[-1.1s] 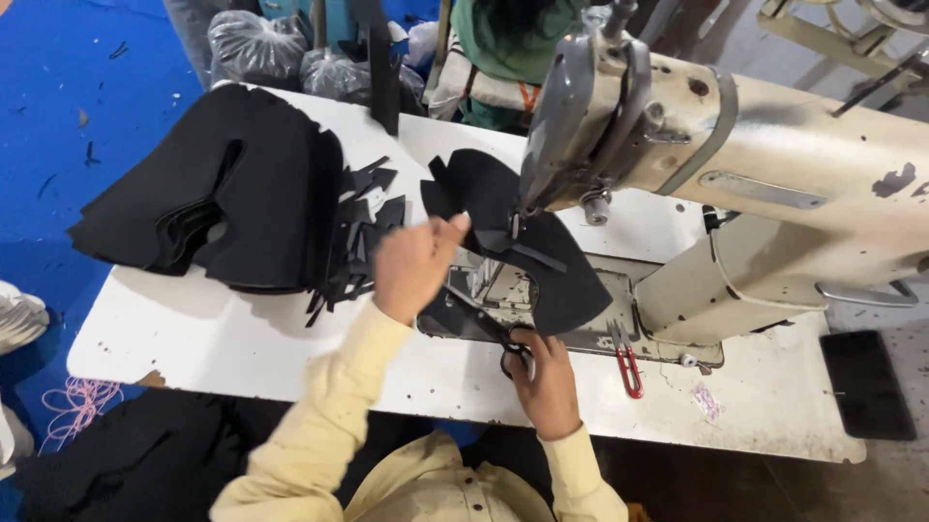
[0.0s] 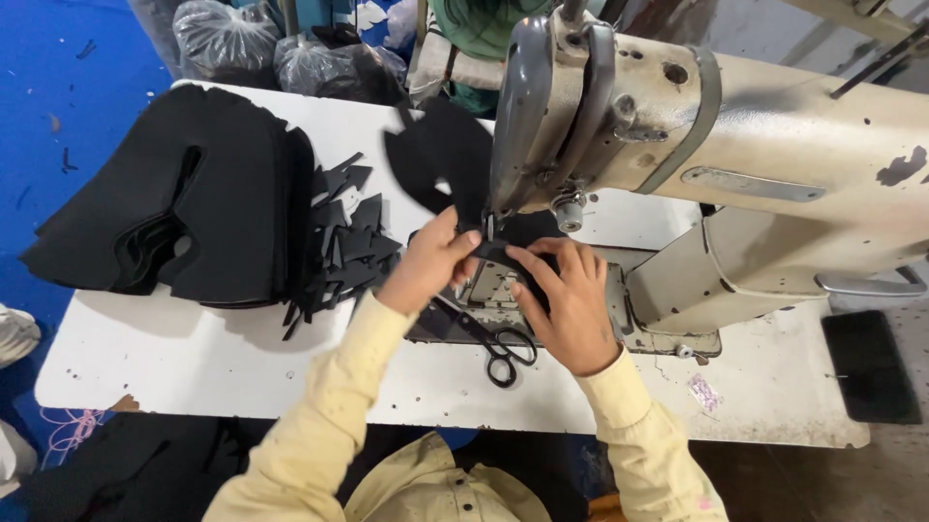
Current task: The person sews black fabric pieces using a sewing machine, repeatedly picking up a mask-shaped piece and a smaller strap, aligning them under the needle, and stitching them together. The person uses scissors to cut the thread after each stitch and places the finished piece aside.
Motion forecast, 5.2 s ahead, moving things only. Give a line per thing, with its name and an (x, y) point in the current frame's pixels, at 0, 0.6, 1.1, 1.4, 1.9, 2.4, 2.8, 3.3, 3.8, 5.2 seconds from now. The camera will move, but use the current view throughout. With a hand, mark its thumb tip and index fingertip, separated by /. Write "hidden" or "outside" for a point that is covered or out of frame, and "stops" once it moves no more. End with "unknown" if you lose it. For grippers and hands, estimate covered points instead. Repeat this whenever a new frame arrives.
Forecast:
black mask-shaped fabric piece with strap: (476, 196) (502, 279) (510, 282) (515, 284) (508, 274) (500, 268) (495, 254) (433, 221) (458, 218) (443, 292)
left hand: (476, 229)/(476, 231) (463, 272)/(462, 235) (469, 291)/(479, 283) (463, 315)/(480, 297) (475, 267)/(455, 241) (477, 260)/(460, 244) (475, 256)/(457, 239) (449, 272)/(439, 255) (447, 179)/(432, 168) (424, 311)/(400, 279)
right hand: (516, 287)/(512, 249) (491, 326)/(506, 288) (509, 311)/(497, 292) (497, 305)/(490, 293) (482, 304)/(474, 298) (486, 282)/(479, 278) (495, 262)/(484, 267) (770, 314)/(807, 285) (729, 326)/(797, 295) (507, 247)/(523, 222)

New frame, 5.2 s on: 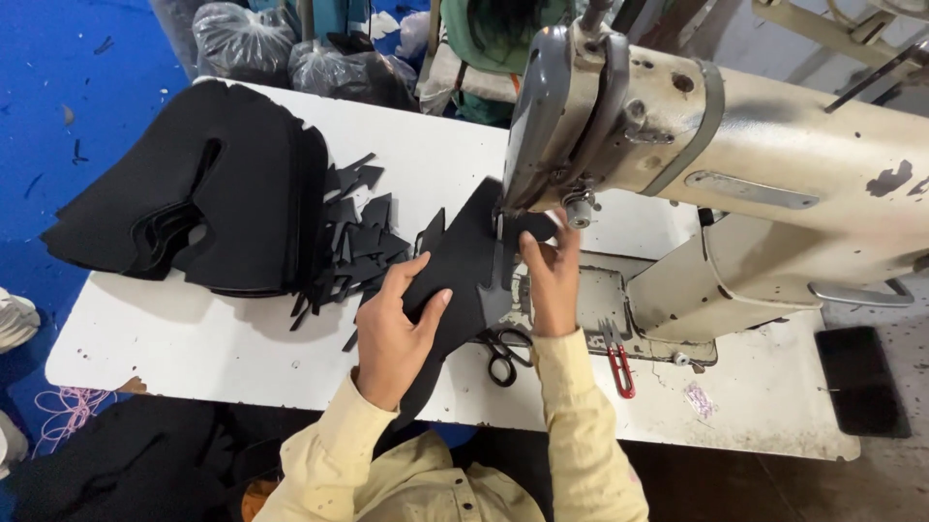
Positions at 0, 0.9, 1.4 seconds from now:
black mask-shaped fabric piece with strap: (462, 276) (458, 257) (430, 222)
left hand: (445, 291)/(423, 258) (449, 242)/(430, 211) (468, 265)/(445, 231)
right hand: (524, 236)/(540, 213) (517, 256)/(526, 269) (511, 243)/(535, 210)

